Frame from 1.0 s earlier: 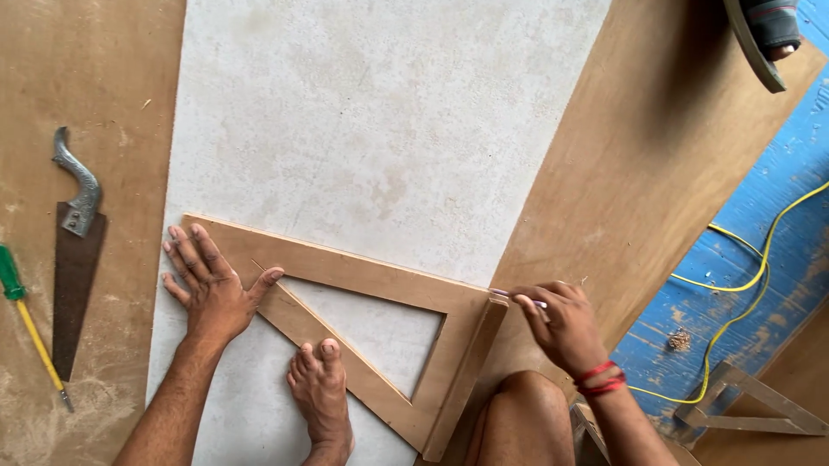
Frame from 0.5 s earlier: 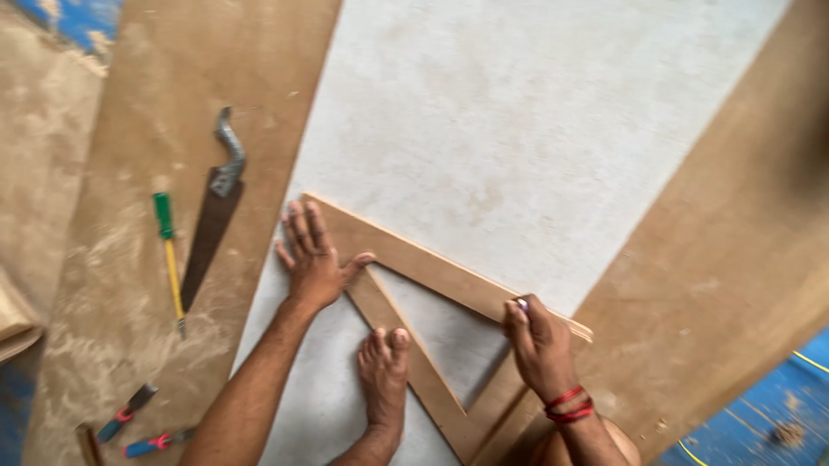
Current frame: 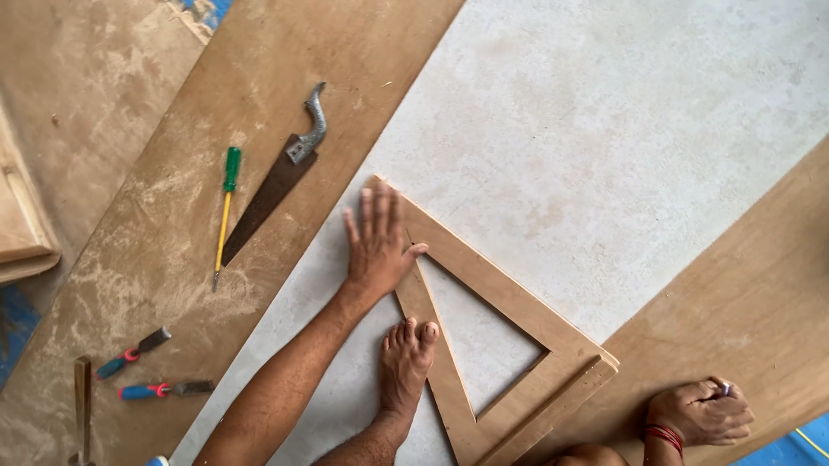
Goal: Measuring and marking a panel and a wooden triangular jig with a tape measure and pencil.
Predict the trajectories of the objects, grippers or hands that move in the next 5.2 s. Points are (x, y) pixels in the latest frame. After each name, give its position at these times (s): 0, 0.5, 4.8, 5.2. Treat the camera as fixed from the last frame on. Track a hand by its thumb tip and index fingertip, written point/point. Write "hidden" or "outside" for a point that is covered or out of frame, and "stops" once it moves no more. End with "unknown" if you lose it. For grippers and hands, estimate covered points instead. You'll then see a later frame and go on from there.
wooden triangular jig: (486, 282) (501, 294) (174, 217) (176, 216)
white and purple marking pen: (725, 390) (727, 385) (721, 372) (723, 372)
left hand: (429, 250)/(389, 193) (473, 305)/(498, 269) (297, 268)/(264, 238) (345, 308)/(317, 273)
right hand: (705, 391)/(712, 388) (707, 386)/(729, 387) (697, 381)/(716, 379) (706, 372)/(726, 374)

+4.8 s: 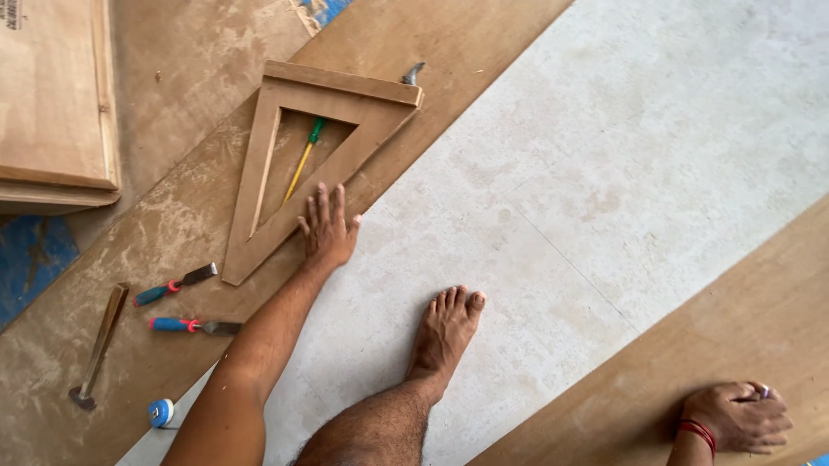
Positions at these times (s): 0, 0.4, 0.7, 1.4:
white and purple marking pen: (764, 392) (767, 392) (638, 412) outside
left hand: (361, 221)/(339, 188) (399, 267)/(379, 229) (364, 285)/(335, 252) (447, 335)/(480, 304)
right hand: (739, 399)/(758, 399) (749, 390)/(769, 395) (637, 438)/(632, 417) outside

